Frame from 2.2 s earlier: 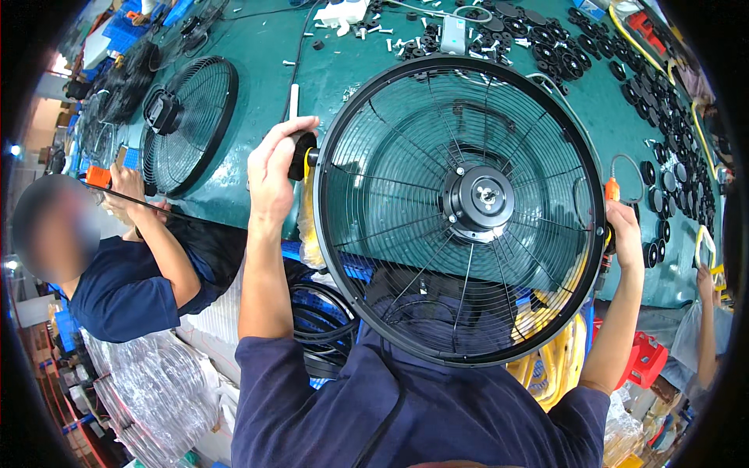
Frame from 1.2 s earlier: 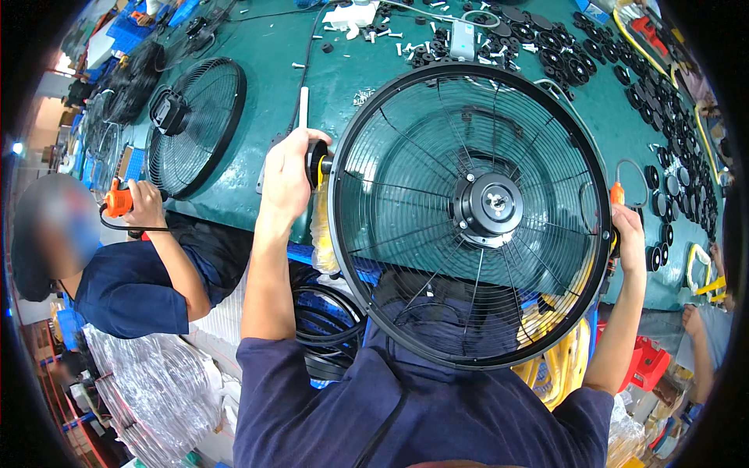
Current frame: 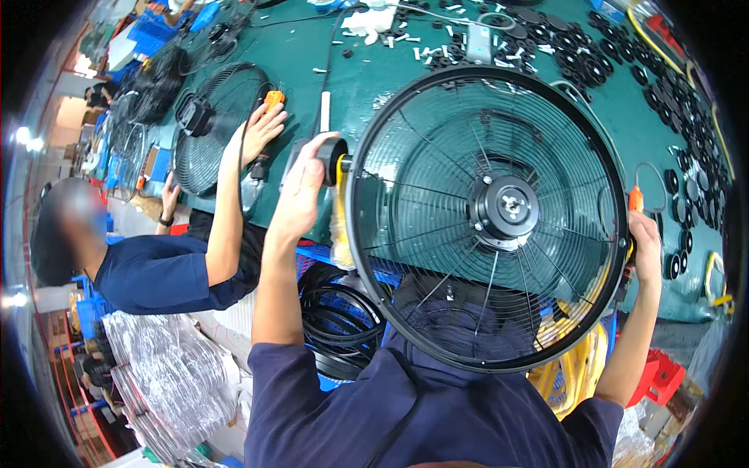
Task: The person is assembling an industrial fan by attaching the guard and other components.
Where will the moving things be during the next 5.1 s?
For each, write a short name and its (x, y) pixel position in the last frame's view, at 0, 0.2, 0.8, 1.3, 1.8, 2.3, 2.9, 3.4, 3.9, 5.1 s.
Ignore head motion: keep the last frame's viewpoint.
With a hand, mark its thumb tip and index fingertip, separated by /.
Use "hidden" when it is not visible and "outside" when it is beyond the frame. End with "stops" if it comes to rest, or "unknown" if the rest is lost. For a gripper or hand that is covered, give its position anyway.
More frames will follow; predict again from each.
black round plastic knob: (331, 161) (338, 166) (328, 162) (324, 162) (325, 163) (329, 165) (332, 166) (327, 166) (325, 166) (316, 165)
left hand: (322, 156)/(334, 139) (324, 142)/(340, 158) (323, 163)/(332, 129) (309, 163)/(322, 132) (306, 162)/(327, 135) (316, 156)/(332, 139) (317, 151)/(335, 136) (312, 155)/(327, 131) (313, 166)/(327, 133) (300, 158)/(318, 144)
right hand: (633, 222)/(629, 215) (634, 223)/(629, 216) (629, 220)/(625, 214) (630, 215)/(622, 220) (629, 217)/(622, 214) (631, 216)/(625, 211) (631, 216)/(622, 216) (630, 217)/(623, 219) (629, 214)/(622, 218) (616, 209)/(608, 213)

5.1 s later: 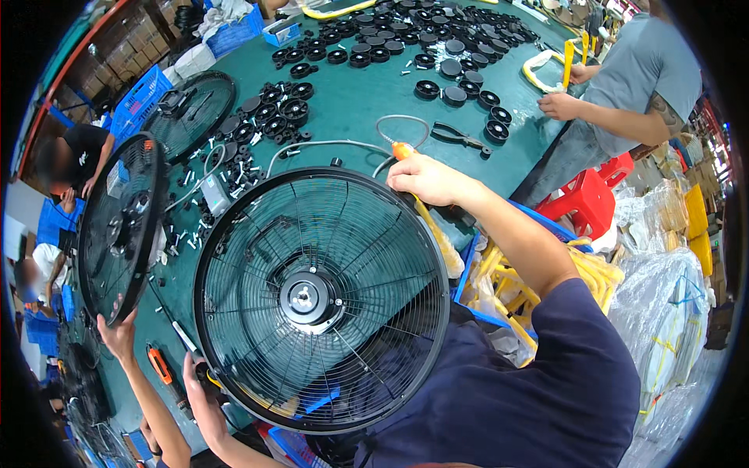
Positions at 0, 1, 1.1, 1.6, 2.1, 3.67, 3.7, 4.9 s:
round black fan guard with motor and yellow stand: (316, 298) (324, 297) (327, 296) (333, 292) stops
left hand: (192, 382)/(196, 362) (207, 389)/(188, 354) (199, 379)/(192, 355) (191, 373)/(203, 357) (193, 362)/(206, 350) (189, 363)/(208, 351) (187, 364)/(204, 350) (199, 376)/(193, 353)
right hand: (391, 184)/(393, 191) (406, 178)/(411, 184) (406, 174)/(410, 181) (408, 170)/(413, 181) stops

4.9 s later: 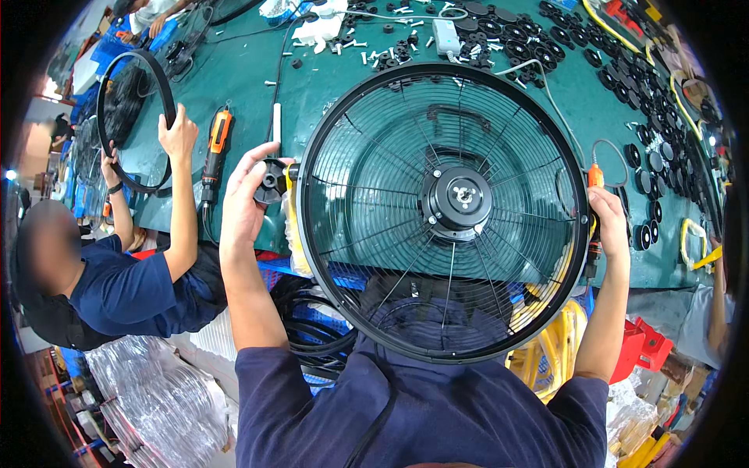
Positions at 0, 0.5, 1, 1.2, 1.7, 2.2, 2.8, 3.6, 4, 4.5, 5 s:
black round plastic knob: (269, 181) (270, 188) (277, 189) (270, 188) (274, 187) (272, 191) (265, 183) hidden hidden (284, 190) (284, 190)
left hand: (269, 172)/(280, 146) (286, 178)/(290, 165) (280, 167)/(288, 170) (276, 166)/(288, 168) (275, 164)/(285, 167) (280, 164)/(287, 163) (248, 155)/(270, 150) (263, 211)/(257, 203) (279, 189)/(272, 178) (277, 187)/(275, 191) (276, 189)/(273, 189)
right hand: (594, 192)/(584, 200) (592, 195)/(581, 204) (591, 194)/(581, 200) (592, 193)/(582, 199) (593, 193)/(583, 199) (593, 194)/(582, 203) (591, 196)/(581, 203) (587, 197)/(579, 202) (583, 197)/(574, 200) (563, 79)/(559, 69) (548, 56)/(555, 55)

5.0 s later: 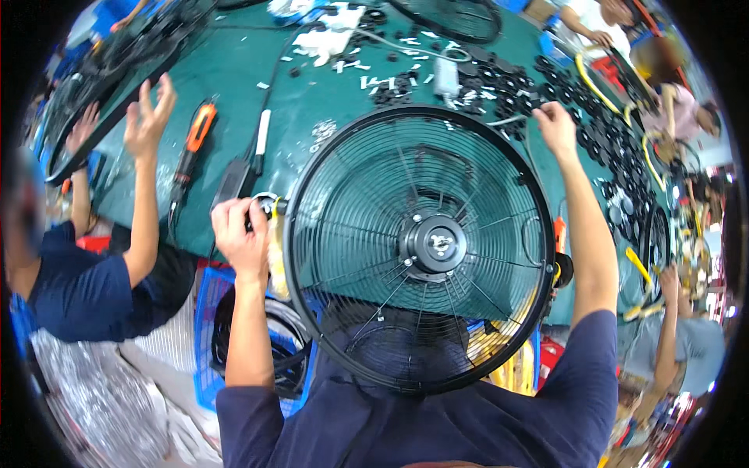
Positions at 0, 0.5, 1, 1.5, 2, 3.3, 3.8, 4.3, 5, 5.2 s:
black round plastic knob: hidden (257, 194) (249, 204) (255, 200) (253, 203) (254, 203) (255, 204) (258, 205) (254, 204) (258, 209)
left hand: (253, 204)/(250, 203) (183, 210)/(256, 183) (237, 210)/(251, 200) (243, 201)/(261, 201) (242, 214)/(250, 201) (238, 204)/(247, 179) (235, 190)/(248, 174) (244, 201)/(253, 172) (256, 164)/(259, 186) (242, 192)/(258, 174)
right hand: (533, 112)/(539, 111) (307, 209)/(300, 195) (295, 209)/(287, 192) (290, 207)/(290, 193) (289, 208)/(288, 194) (287, 206)/(285, 190) stops

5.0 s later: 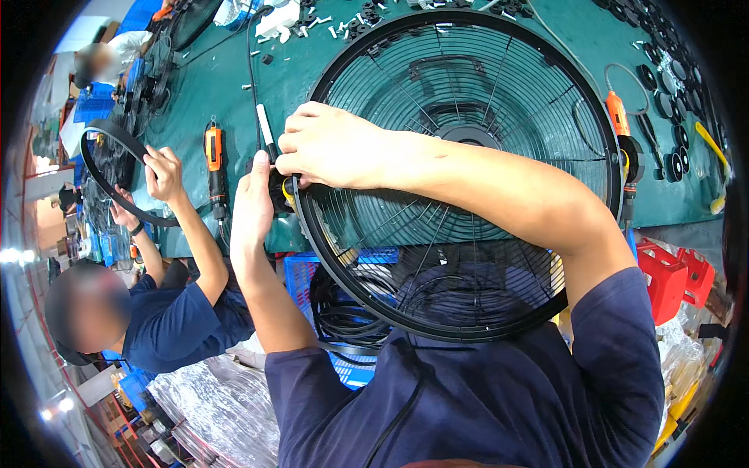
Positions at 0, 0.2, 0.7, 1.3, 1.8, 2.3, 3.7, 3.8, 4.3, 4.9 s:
left hand: (261, 157)/(281, 172) (255, 189)/(267, 165) (256, 186)/(270, 166) (255, 167)/(267, 157) (255, 164)/(267, 154) (265, 163)/(277, 153) (246, 173)/(256, 158) (237, 156)/(250, 151) (254, 163)/(241, 145) (251, 154)/(263, 148)

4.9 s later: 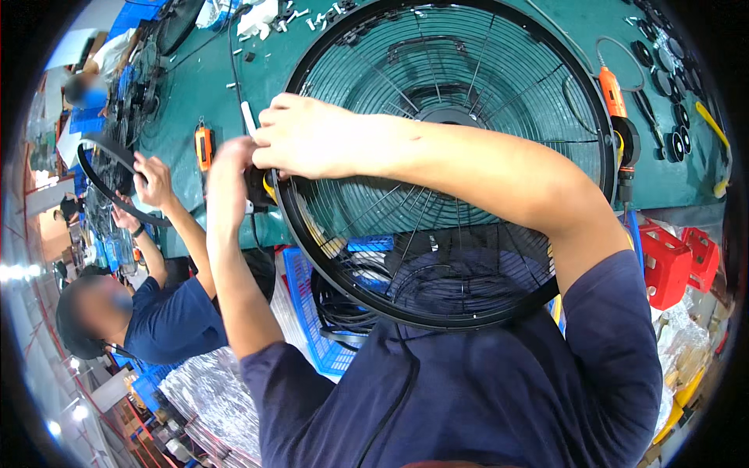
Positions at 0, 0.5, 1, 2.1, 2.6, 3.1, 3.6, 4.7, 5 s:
left hand: (239, 150)/(251, 144) (245, 152)/(254, 140) (247, 153)/(259, 144) (246, 151)/(251, 135) (245, 156)/(254, 146) (255, 160)/(253, 149) (249, 154)/(253, 135) (252, 154)/(245, 133) (240, 178)/(246, 157)

